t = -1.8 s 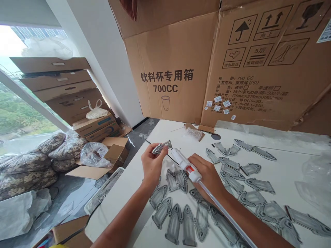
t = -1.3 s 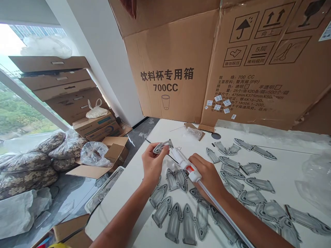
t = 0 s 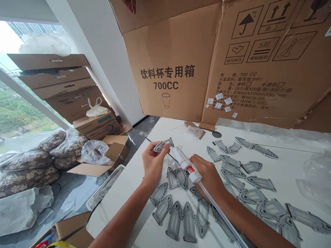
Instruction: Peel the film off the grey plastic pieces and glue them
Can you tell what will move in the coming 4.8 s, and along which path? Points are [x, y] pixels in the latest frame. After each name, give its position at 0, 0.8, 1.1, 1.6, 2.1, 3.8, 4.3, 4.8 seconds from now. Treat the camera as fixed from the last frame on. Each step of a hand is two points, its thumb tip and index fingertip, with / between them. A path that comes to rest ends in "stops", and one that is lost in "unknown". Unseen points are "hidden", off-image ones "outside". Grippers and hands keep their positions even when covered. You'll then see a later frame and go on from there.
grey pointed plastic piece: [163, 145] [163, 144] [163, 144] [163, 144] [161, 143] [162, 145] [171, 146] [173, 147]
white hot glue gun: [187, 164] [190, 159] [192, 157] [191, 155] [208, 140] [188, 149] stops
left hand: [169, 144]/[164, 144] [169, 145]/[164, 143] [169, 145]/[164, 143] [169, 145]/[165, 143] [168, 143]/[164, 142] [168, 146]/[167, 145] [175, 151]/[173, 151] [177, 152]/[174, 152]
right hand: [192, 167]/[192, 173] [190, 164]/[196, 172] [187, 158]/[195, 170] [186, 157]/[189, 168] [197, 146]/[196, 150] [203, 134]/[203, 132] [199, 138]/[202, 134] unknown

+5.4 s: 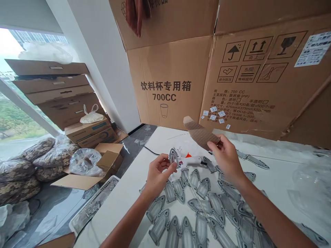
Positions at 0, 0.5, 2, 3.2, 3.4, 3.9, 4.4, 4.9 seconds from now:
grey pointed plastic piece: [174, 158] [178, 159] [179, 162] [181, 164] [181, 165] [181, 165] [182, 165] [179, 161]
brown cardboard strip: [201, 134] [187, 148] [182, 149] [184, 151] [184, 151] [181, 153] [184, 154] [188, 149]
left hand: [177, 164]/[174, 164] [182, 165]/[177, 162] [184, 169]/[181, 166] [186, 171]/[183, 169] [186, 172]/[183, 170] [186, 171]/[182, 169] [186, 171]/[183, 169] [183, 167]/[180, 165]
right hand: [208, 142]/[209, 141] [190, 158]/[189, 156] [184, 158]/[176, 155] [187, 155]/[185, 155] [188, 154]/[185, 155] [187, 156]/[186, 159] [188, 158]/[187, 162] [192, 152]/[192, 155]

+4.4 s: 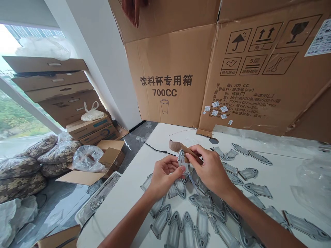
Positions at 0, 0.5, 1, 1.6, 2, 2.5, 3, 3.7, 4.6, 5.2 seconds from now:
grey pointed plastic piece: [183, 161] [180, 157] [180, 158] [182, 159] [183, 160] [180, 157] [174, 154] [173, 157] [179, 159] [180, 159]
left hand: [187, 167]/[184, 164] [184, 163]/[180, 161] [184, 163]/[181, 160] [187, 166]/[184, 163] [188, 166]/[183, 164] [183, 162]/[177, 161] [178, 157]/[170, 159] [177, 160]/[172, 162] [187, 164]/[178, 167] [188, 164]/[180, 167]
right hand: [189, 154]/[188, 157] [193, 148]/[193, 151] [192, 147]/[191, 149] [189, 152]/[188, 154] [191, 154]/[189, 157] [192, 153]/[191, 156] [194, 148]/[194, 149] [187, 152]/[191, 153] [184, 156]/[181, 159] [189, 155]/[188, 160]

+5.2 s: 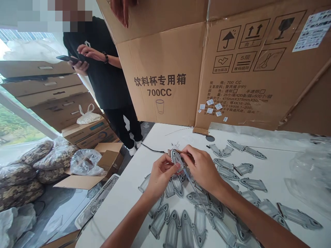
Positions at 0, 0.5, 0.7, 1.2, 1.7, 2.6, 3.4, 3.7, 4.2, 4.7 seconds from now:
brown cardboard strip: [181, 153] [192, 140] [185, 141] [187, 144] [195, 138] [196, 129] [187, 136] stops
left hand: [183, 164]/[175, 167] [180, 161]/[171, 165] [181, 162]/[172, 165] [181, 163]/[173, 167] [180, 162]/[172, 165] [178, 161]/[170, 165] stops
right hand: [184, 154]/[183, 160] [197, 139]/[197, 145] [185, 149]/[185, 149] [180, 157]/[183, 160] [183, 150]/[187, 153] [190, 134]/[198, 127] [178, 148]/[179, 158] [175, 149]/[172, 149] [176, 153]/[177, 154] [178, 152]/[178, 156]

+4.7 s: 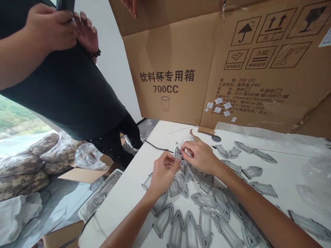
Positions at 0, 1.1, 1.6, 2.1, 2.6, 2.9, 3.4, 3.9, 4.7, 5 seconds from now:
grey pointed plastic piece: [178, 156] [179, 155] [180, 155] [179, 155] [179, 154] [178, 153] [178, 153] [181, 153] [184, 151] [183, 150]
left hand: [182, 159]/[175, 163] [183, 157]/[175, 161] [185, 158]/[177, 161] [185, 158]/[177, 162] [184, 157]/[177, 161] [183, 157]/[175, 159] [183, 156]/[175, 159] [184, 157]/[179, 159] [185, 158]/[185, 154] [184, 156]/[183, 155]
right hand: [184, 151]/[184, 155] [209, 127]/[211, 131] [185, 144]/[186, 147] [182, 151]/[181, 155] [182, 151]/[183, 155] [183, 149]/[184, 153] [201, 132]/[208, 139] [184, 147]/[183, 150] [182, 150]/[185, 152] [182, 149]/[186, 151]

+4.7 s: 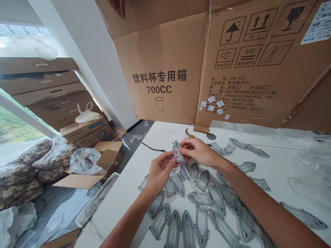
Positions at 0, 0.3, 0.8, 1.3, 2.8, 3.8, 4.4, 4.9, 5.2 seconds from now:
grey pointed plastic piece: [178, 152] [178, 151] [180, 144] [181, 142] [177, 150] [177, 150] [177, 148] [186, 135] [186, 135]
left hand: [179, 158]/[179, 154] [178, 157]/[178, 156] [175, 155]/[175, 158] [180, 159]/[177, 160] [176, 161]/[178, 158] [175, 161]/[177, 158] [175, 161]/[177, 161] [178, 166]/[180, 167] [169, 158]/[172, 160]
right hand: [175, 151]/[180, 152] [175, 150]/[181, 151] [182, 143]/[186, 145] [180, 142]/[186, 142] [178, 149]/[181, 152] [178, 151]/[181, 153] [179, 148]/[183, 151] [189, 135]/[192, 137] [187, 135]/[191, 137]

